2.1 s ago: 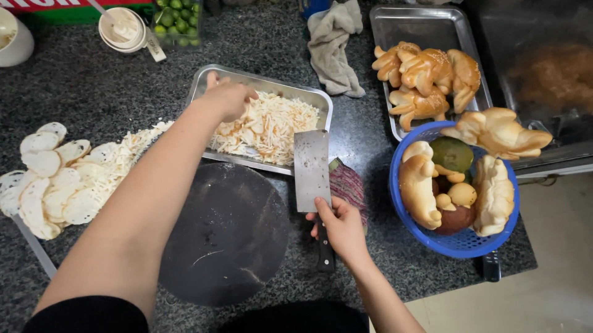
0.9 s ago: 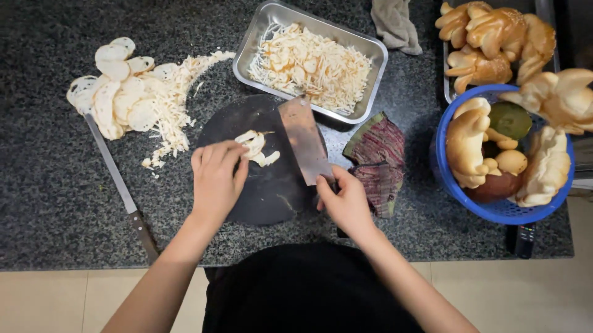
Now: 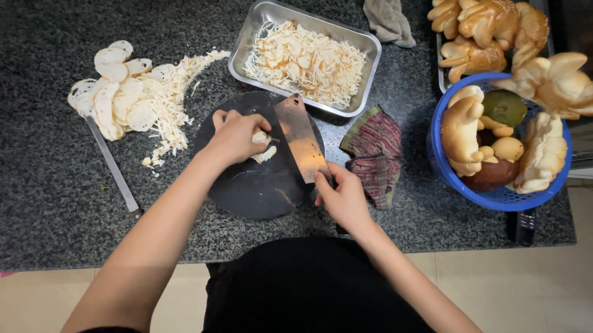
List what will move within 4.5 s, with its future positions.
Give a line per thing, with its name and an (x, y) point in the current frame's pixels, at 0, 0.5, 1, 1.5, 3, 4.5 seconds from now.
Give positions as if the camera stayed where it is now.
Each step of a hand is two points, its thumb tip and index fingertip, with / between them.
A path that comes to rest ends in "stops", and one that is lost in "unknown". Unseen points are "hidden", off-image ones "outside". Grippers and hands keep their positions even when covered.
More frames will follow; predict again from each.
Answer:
steel cleaver with black handle: (306, 154) (310, 152) (307, 154) (304, 174) (304, 162) (291, 163)
small stack of white bread slices: (261, 144) (256, 153) (252, 152) (257, 156) (249, 154) (251, 156)
left hand: (264, 149)/(264, 132) (251, 155)/(248, 150) (240, 151)/(233, 142) (254, 158)/(257, 146) (242, 156)/(244, 152) (247, 161)/(247, 154)
right hand: (315, 175)/(310, 175) (319, 174)/(314, 171) (317, 176)/(314, 177) (315, 189)/(314, 193) (316, 181)/(314, 185) (308, 183)/(297, 164)

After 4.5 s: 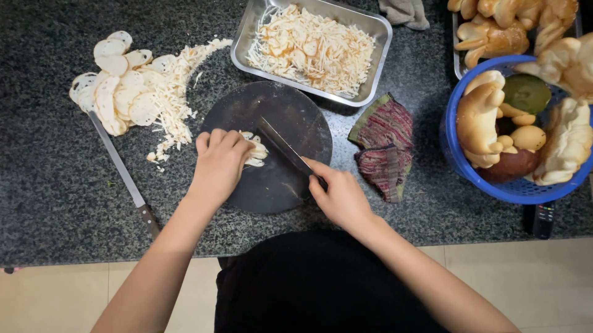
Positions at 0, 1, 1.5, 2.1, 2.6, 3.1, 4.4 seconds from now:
steel cleaver with black handle: (296, 158) (299, 159) (301, 159) (296, 160) (274, 160) (259, 150) (276, 158)
left hand: (250, 156)/(250, 148) (248, 162)/(245, 153) (247, 147)/(236, 134) (252, 147)/(255, 138) (254, 161)/(255, 150) stops
right hand: (313, 179)/(301, 159) (316, 180)/(306, 159) (319, 182)/(309, 161) (312, 182)/(300, 161) (301, 190)/(287, 164) (285, 174)/(270, 153) (301, 184)/(289, 164)

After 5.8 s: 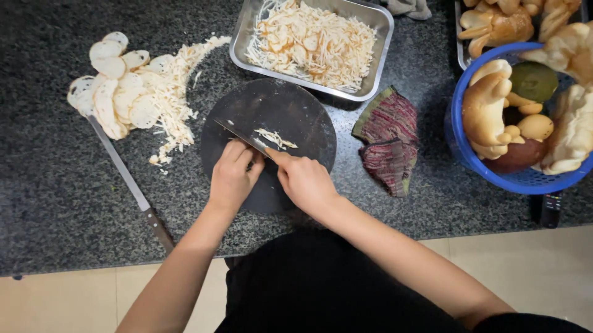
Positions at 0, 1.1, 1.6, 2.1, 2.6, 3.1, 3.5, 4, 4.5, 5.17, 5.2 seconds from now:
steel cleaver with black handle: (258, 147) (284, 161) (261, 151) (280, 166) (270, 157) (265, 155) (279, 159) (262, 154) (275, 166) stops
right hand: (282, 168)/(268, 150) (309, 187)/(297, 165) (287, 175)/(273, 155) (309, 194)/(295, 171) (297, 182)/(284, 162) (295, 184)/(281, 162) (305, 187)/(291, 166) (288, 178)/(274, 158) (304, 195)/(290, 171) stops

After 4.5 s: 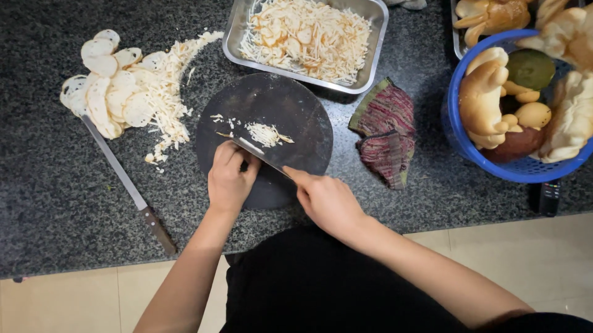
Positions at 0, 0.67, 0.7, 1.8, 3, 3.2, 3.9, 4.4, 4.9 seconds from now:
steel cleaver with black handle: (271, 162) (273, 159) (273, 159) (271, 164) (259, 155) (284, 161) (289, 157) (267, 166) (261, 160)
left hand: (254, 157)/(249, 154) (250, 156)/(248, 151) (251, 156)/(248, 151) (251, 160)/(247, 153) (247, 157)/(244, 154) (230, 145)/(226, 143) (250, 150)/(250, 143) (248, 165)/(245, 156) (242, 165)/(241, 157)
right hand: (301, 190)/(285, 167) (301, 185)/(287, 163) (302, 188)/(287, 164) (302, 189)/(287, 169) (289, 178)/(272, 161) (308, 183)/(296, 164) (311, 181)/(298, 161) (293, 189)/(280, 169) (290, 181)/(274, 164)

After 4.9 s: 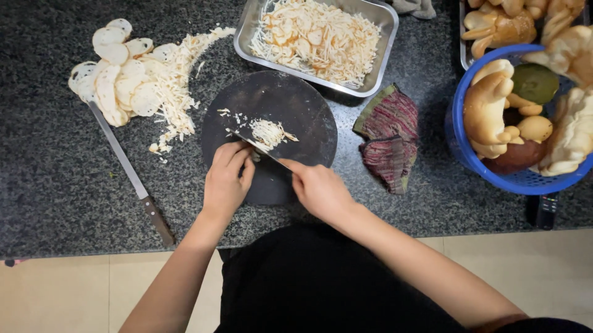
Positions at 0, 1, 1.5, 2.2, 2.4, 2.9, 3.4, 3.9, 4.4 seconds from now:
steel cleaver with black handle: (269, 155) (265, 155) (223, 152) (270, 158) (266, 156) (338, 154) (308, 155) (278, 152) (368, 70)
small stack of white bread slices: (266, 135) (263, 135) (239, 136) (276, 134) (276, 136) (274, 139) (273, 140) (262, 134) (361, 47)
left hand: (250, 160)/(249, 152) (243, 156)/(239, 151) (214, 159)/(209, 149) (261, 159)/(254, 149) (256, 158)/(250, 149) (266, 168)/(266, 155) (256, 156)/(238, 122) (284, 150)/(244, 126) (373, 70)/(339, 32)
right hand: (296, 178)/(281, 161) (287, 176)/(275, 159) (250, 181)/(241, 161) (292, 180)/(283, 164) (287, 178)/(280, 163) (350, 165)/(351, 176) (315, 168)/(316, 170) (284, 169)/(285, 177) (371, 99)/(365, 105)

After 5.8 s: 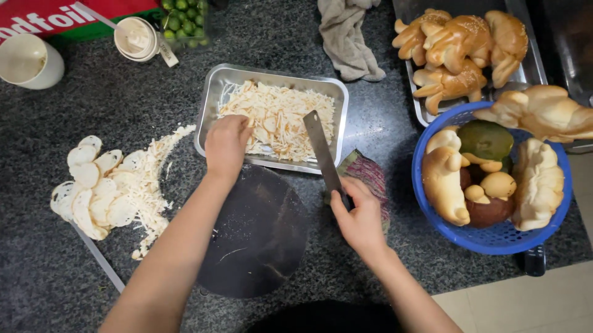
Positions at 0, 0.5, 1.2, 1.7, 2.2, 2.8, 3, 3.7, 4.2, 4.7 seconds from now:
steel cleaver with black handle: (325, 162) (319, 173) (252, 250) (229, 283) (212, 273) (229, 280) (215, 272) (218, 274) (232, 284) (211, 276)
small bunch of white bread slices: (243, 123) (232, 123) (216, 266) (214, 254) (213, 260) (214, 259) stops
left hand: (251, 131)/(245, 122) (236, 124)/(227, 110) (214, 285)/(213, 277) (218, 277)/(213, 264) (217, 277)/(212, 265) (217, 277)/(211, 268) stops
right hand: (335, 193)/(336, 178) (331, 204)/(330, 190) (272, 280)/(270, 259) (264, 310)/(246, 282) (246, 294)/(229, 270) (266, 306)/(247, 282) (250, 292)/(233, 270) (254, 295)/(235, 274) (268, 307)/(251, 285) (245, 293)/(227, 273)

